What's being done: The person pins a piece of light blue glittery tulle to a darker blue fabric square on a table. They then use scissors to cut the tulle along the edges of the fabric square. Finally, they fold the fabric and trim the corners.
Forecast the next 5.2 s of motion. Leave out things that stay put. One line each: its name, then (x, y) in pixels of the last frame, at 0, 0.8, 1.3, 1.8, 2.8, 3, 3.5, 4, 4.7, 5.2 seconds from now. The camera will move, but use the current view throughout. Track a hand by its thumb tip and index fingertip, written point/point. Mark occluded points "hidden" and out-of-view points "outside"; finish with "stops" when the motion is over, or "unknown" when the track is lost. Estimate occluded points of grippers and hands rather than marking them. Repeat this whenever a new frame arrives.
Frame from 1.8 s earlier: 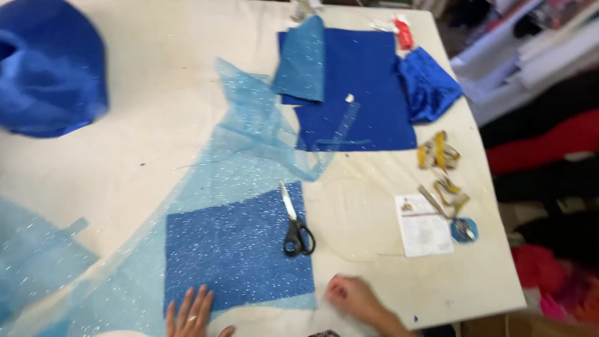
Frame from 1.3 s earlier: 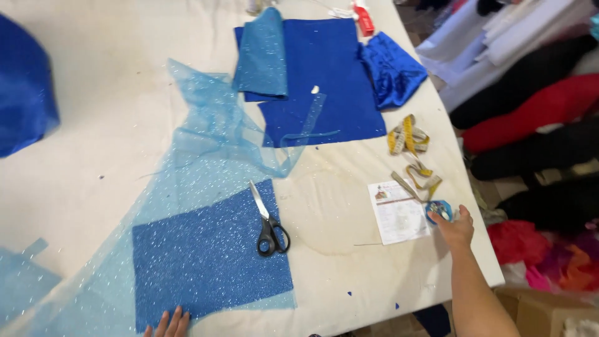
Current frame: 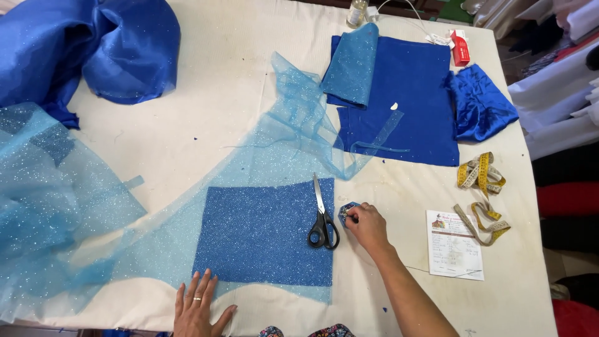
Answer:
small sewing pin: hidden (365, 211) (242, 199) (215, 200) stops
left hand: (236, 308)/(215, 276) (225, 289)/(212, 264) (205, 199)/(186, 179) (212, 198)/(199, 177) (211, 196)/(217, 187) (212, 197)/(217, 189) (216, 197)/(216, 191) (218, 197)/(212, 189) (217, 194)/(220, 188) (214, 195)/(219, 188)
right hand: (350, 219)/(349, 217) (374, 210)/(373, 208) (242, 202)/(243, 199) (219, 202)/(219, 200) (220, 205)/(220, 204) stops

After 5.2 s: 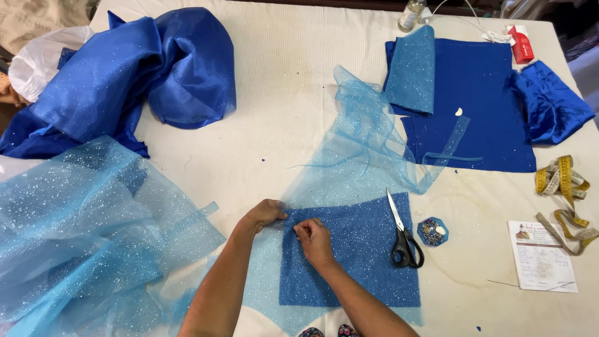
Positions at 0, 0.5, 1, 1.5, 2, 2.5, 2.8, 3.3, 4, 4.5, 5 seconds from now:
small sewing pin: hidden hidden hidden hidden (443, 226) (301, 269) (291, 265) (292, 262) stops
left hand: (287, 216)/(287, 208) (286, 215)/(288, 207) (286, 220)/(283, 210) (287, 218)/(282, 207) (258, 243)/(249, 222) (292, 287)/(285, 263) (291, 291)/(284, 263) (255, 246)/(237, 231) (287, 259)/(265, 249) (287, 255)/(274, 244) (285, 257)/(271, 244)
right hand: (296, 227)/(298, 231) (291, 228)/(296, 226) (330, 226)/(335, 214) (429, 238)/(429, 231) (445, 232)/(447, 227) (302, 270)/(310, 269) (292, 265)/(298, 264) (293, 262)/(299, 262) stops

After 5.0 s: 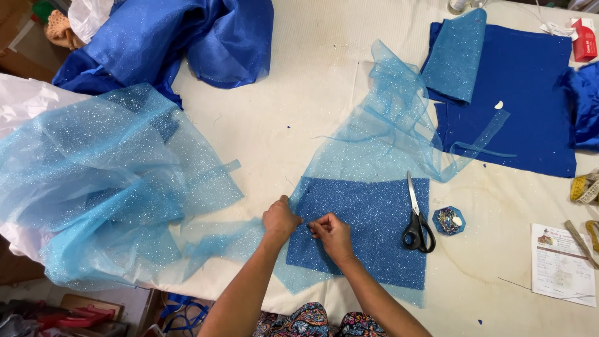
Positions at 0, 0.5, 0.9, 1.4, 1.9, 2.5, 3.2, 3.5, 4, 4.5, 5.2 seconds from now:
left hand: (301, 222)/(289, 208) (297, 224)/(290, 209) (298, 223)/(292, 213) (298, 224)/(294, 211) (300, 222)/(291, 208) (304, 219)/(293, 212) (304, 205)/(295, 194) (302, 224)/(294, 214) (303, 218)/(292, 211) (303, 223)/(293, 214) (304, 222)/(297, 213)

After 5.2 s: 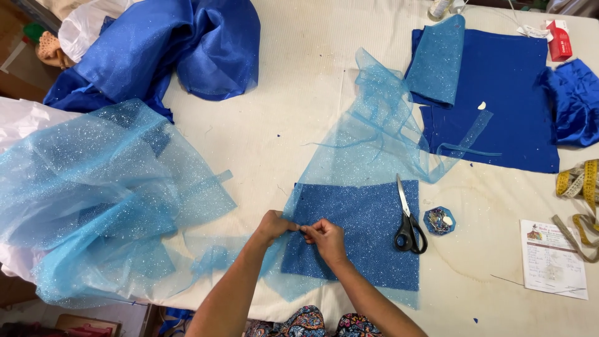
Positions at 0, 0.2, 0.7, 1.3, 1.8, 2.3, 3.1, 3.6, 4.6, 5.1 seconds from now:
left hand: (298, 228)/(290, 220) (296, 227)/(289, 220) (295, 225)/(292, 215) (296, 226)/(295, 218) (294, 225)/(293, 218) (297, 227)/(296, 220) (298, 226)/(296, 220) (300, 226)/(299, 219) (197, 224)/(205, 213) (248, 286)/(247, 272)
right hand: (301, 228)/(307, 231) (301, 228)/(306, 231) (309, 231)/(309, 228) (308, 228)/(308, 228) (312, 225)/(309, 227) (311, 224)/(310, 229) (304, 225)/(308, 232) (308, 221)/(310, 233) (289, 256)/(301, 222) (412, 231)/(415, 224)

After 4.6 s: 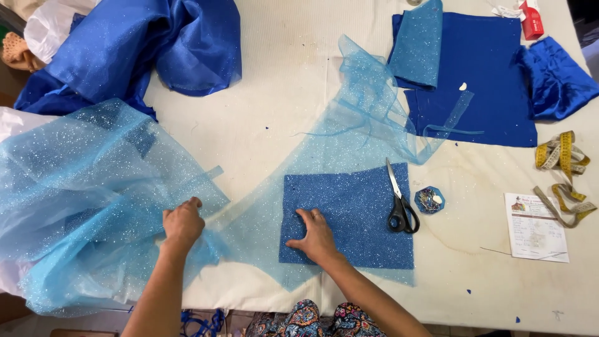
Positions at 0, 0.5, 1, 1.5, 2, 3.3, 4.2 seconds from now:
small sewing pin: hidden hidden hidden hidden (429, 200) (317, 212) (302, 245)
left hand: (191, 222)/(199, 210) (249, 278)/(246, 265) (262, 275)/(262, 273) (288, 251)/(277, 265) (290, 250)/(285, 260) (282, 252)/(276, 254) (286, 245)/(276, 255)
right hand: (288, 245)/(297, 210) (406, 210)/(408, 204) (428, 198)/(432, 200) (426, 201)/(428, 203) (432, 199)/(436, 198) (323, 215)/(321, 212) (304, 246)/(303, 245)

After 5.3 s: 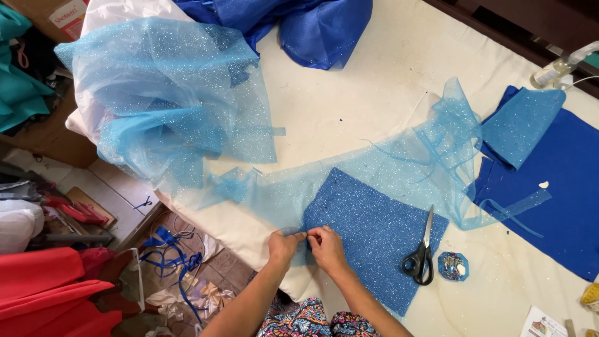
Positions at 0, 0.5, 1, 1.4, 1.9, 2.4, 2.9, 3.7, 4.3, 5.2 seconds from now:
left hand: (308, 234)/(300, 234) (301, 227)/(294, 227) (296, 232)/(292, 227) (291, 232)/(285, 226) (302, 230)/(291, 224) (276, 216)/(260, 195) (381, 195)/(373, 158) (385, 192)/(372, 147) (373, 197)/(367, 180) (384, 206)/(375, 187)
right hand: (310, 237)/(308, 234) (310, 238)/(307, 233) (308, 237)/(309, 234) (316, 241)/(320, 232) (458, 263)/(461, 260) (453, 253)/(452, 252) (406, 211)/(404, 209) (398, 206)/(397, 208) stops

